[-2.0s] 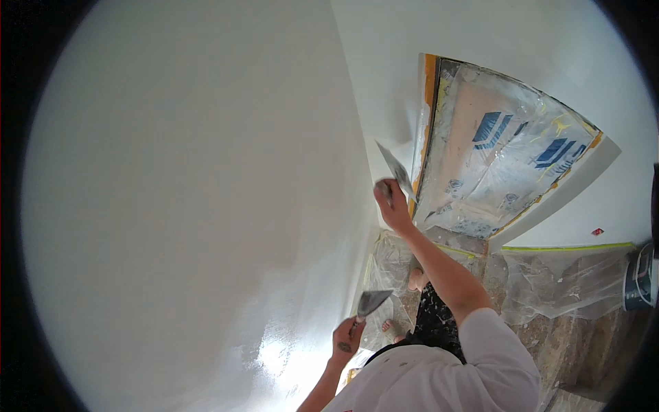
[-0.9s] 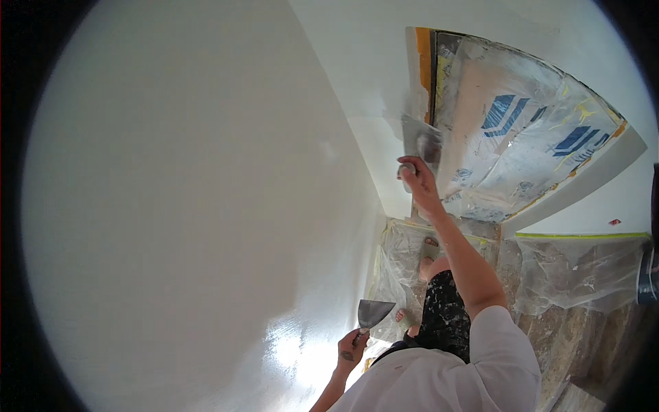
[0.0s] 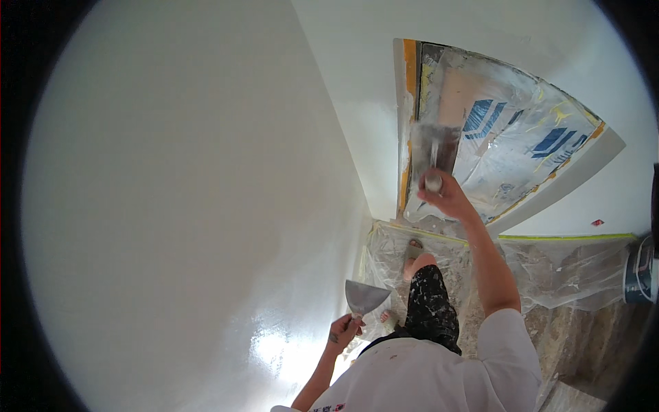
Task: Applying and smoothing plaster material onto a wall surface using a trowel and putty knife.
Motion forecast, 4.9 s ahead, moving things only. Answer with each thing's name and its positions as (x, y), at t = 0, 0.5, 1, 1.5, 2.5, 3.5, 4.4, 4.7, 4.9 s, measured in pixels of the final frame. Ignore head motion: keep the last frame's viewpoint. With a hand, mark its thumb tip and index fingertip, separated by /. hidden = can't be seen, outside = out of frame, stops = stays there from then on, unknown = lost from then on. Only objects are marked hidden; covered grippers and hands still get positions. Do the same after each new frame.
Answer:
rectangular steel plastering trowel: (435, 162) (442, 222) (418, 152) (412, 219) (359, 145) (433, 234) (405, 244) (367, 135) (360, 123)
wide-blade putty knife: (362, 301) (413, 283) (383, 282) (375, 277) (372, 307) (403, 291) (358, 274) (354, 308) (354, 317)
left hand: (358, 319)/(362, 322) (392, 296)/(396, 302) (368, 300)/(376, 306) (360, 296)/(368, 303) (361, 324)/(369, 329) (383, 304)/(390, 309) (345, 298)/(340, 291) (350, 327)/(347, 324) (349, 336)/(348, 335)
right hand: (425, 185)/(423, 175) (445, 222)/(443, 208) (418, 148)/(422, 156) (412, 212)/(417, 217) (346, 159)/(347, 164) (438, 235)/(437, 221) (387, 267)/(385, 245) (342, 153)/(348, 152) (337, 138)/(340, 140)

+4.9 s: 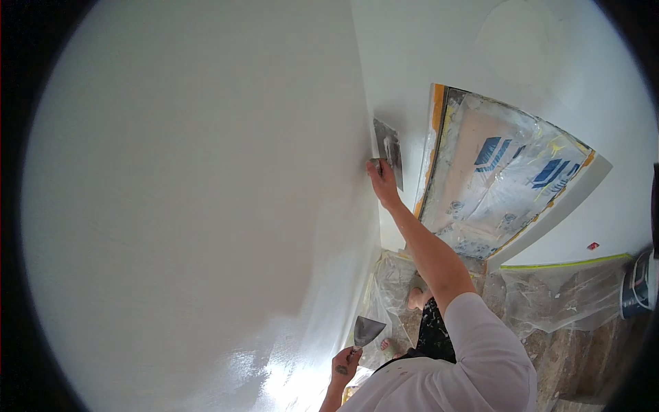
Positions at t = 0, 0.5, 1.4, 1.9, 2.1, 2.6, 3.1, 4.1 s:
rectangular steel plastering trowel: (388, 152) (400, 145) (383, 126) (462, 161) (459, 187) (425, 262) (412, 179) (400, 216)
wide-blade putty knife: (366, 333) (378, 324) (380, 325) (377, 311) (383, 298) (410, 283) (391, 304) (383, 329)
left hand: (359, 351)/(358, 350) (370, 340)/(367, 341) (373, 342)/(370, 344) (371, 328)/(374, 332) (373, 317)/(379, 324) (395, 300)/(404, 304) (377, 323)/(386, 328) (373, 344)/(381, 350)
right hand: (368, 163)/(370, 166) (383, 162)/(383, 155) (367, 139)/(364, 137) (447, 177)/(441, 169) (470, 201)/(473, 196) (433, 257)/(435, 250) (411, 193)/(413, 198) (391, 233)/(402, 227)

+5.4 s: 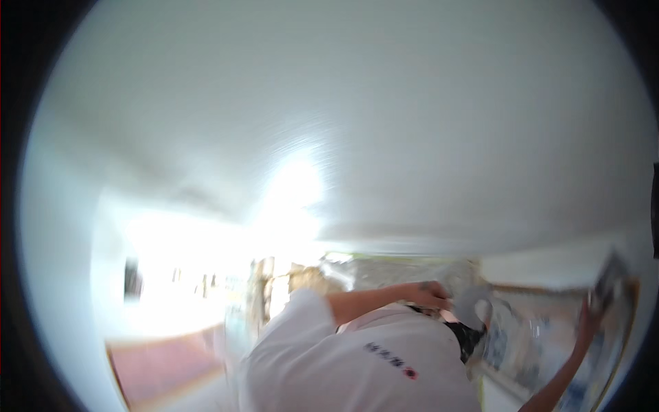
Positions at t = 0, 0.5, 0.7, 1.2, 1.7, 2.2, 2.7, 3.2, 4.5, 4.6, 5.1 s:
rectangular steel plastering trowel: (608, 282) (535, 324) (540, 317) (552, 313) (544, 339) hidden hidden (575, 369) (573, 309) (600, 283) (612, 255)
wide-blade putty knife: (470, 307) (474, 310) (476, 310) (492, 318) (507, 299) (491, 295) (493, 300) (511, 309) (511, 287) (495, 286) (474, 290)
left hand: (448, 305)/(436, 312) (454, 312)/(446, 321) (454, 315)/(446, 324) (476, 317)/(469, 321) (492, 298)/(487, 306) (479, 293)/(474, 301) (477, 300)/(470, 306) (496, 303)/(490, 308) (497, 285)/(501, 279) (480, 289)/(479, 284) (459, 295)/(457, 293)
right hand: (588, 295)/(597, 292) (529, 328)/(542, 324) (540, 321)/(549, 319) (552, 319)/(554, 311) (548, 344)/(536, 342) unknown

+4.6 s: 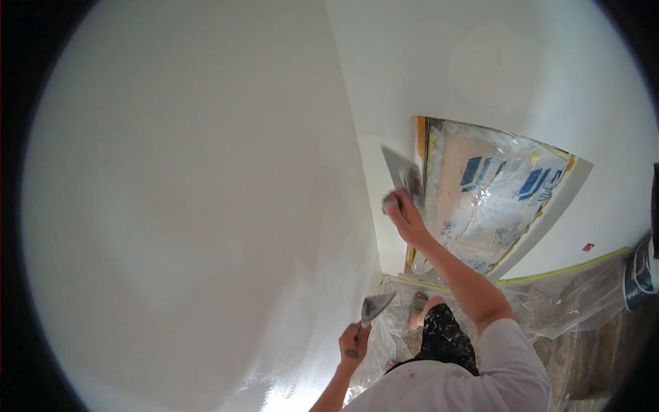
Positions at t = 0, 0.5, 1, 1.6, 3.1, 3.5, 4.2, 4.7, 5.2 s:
rectangular steel plastering trowel: (404, 181) (386, 149) (392, 148) (407, 127) (440, 265) (420, 190) (403, 168) (381, 82) (458, 165)
wide-blade putty knife: (374, 308) (377, 324) (384, 323) (385, 323) (382, 270) (384, 301) (382, 316) (390, 315) (400, 301)
left hand: (369, 327)/(365, 325) (373, 342)/(373, 342) (378, 340)/(379, 339) (380, 343)/(382, 343) (373, 294)/(374, 288) (377, 320)/(372, 311) (376, 334)/(373, 333) (384, 336)/(383, 335) (388, 322)/(395, 327)
right hand: (389, 207)/(388, 199) (376, 161)/(372, 154) (382, 165)/(376, 168) (398, 139)/(389, 135) (442, 295)/(438, 275) (410, 221)/(412, 205) (393, 189)/(397, 173) (384, 98)/(389, 99) (463, 164)/(466, 159)

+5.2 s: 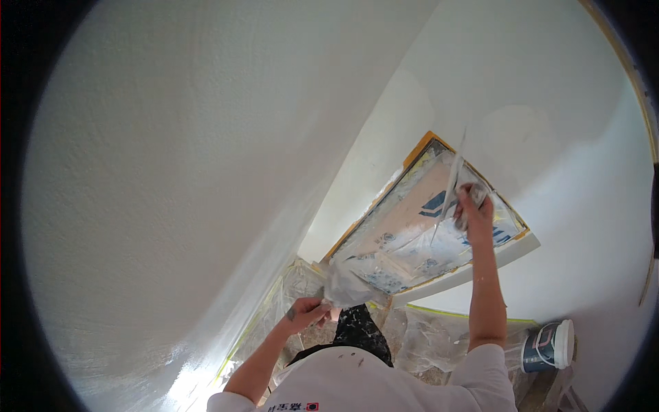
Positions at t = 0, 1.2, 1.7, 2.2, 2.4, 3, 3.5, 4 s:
rectangular steel plastering trowel: (455, 191) (438, 182) (447, 168) (376, 266) (391, 227) (431, 103) (395, 156) (361, 210)
wide-blade putty knife: (343, 288) (339, 268) (333, 274) (361, 285) (336, 271) (344, 299) (337, 307) (306, 313)
left hand: (326, 306)/(329, 312) (324, 285)/(323, 293) (319, 291)/(321, 298) (343, 297)/(346, 307) (321, 289)/(329, 297) (325, 314)/(333, 321) (322, 319)/(327, 327) (295, 328)/(302, 334)
right hand: (461, 192)/(463, 190) (411, 196)/(413, 200) (421, 177)/(422, 179) (396, 262)/(392, 257) (404, 239)/(410, 225) (437, 113)/(439, 107) (396, 164)/(397, 160) (360, 214)/(362, 212)

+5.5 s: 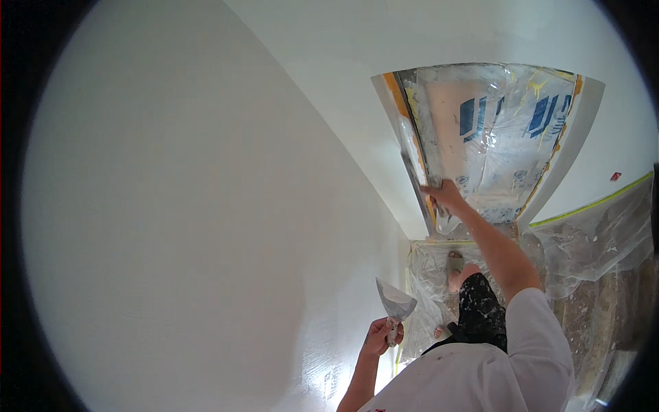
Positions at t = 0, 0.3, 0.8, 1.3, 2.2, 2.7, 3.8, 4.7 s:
rectangular steel plastering trowel: (420, 194) (439, 239) (463, 252) (454, 264) (407, 50) (498, 108) outside (564, 217)
wide-blade putty knife: (395, 305) (399, 298) (388, 264) (402, 283) (405, 294) (415, 277) (438, 272) (465, 267)
left hand: (388, 320)/(399, 324) (391, 315)/(401, 319) (384, 285)/(394, 286) (387, 292)/(386, 281) (401, 314)/(401, 311) (408, 299)/(415, 299) (426, 290)/(435, 294) (439, 285)/(446, 290)
right hand: (422, 188)/(431, 193) (439, 237)/(445, 238) (469, 251)/(464, 264) (441, 282)/(437, 261) (395, 75)/(393, 61) (505, 146)/(507, 139) outside/(514, 2) (556, 224)/(557, 197)

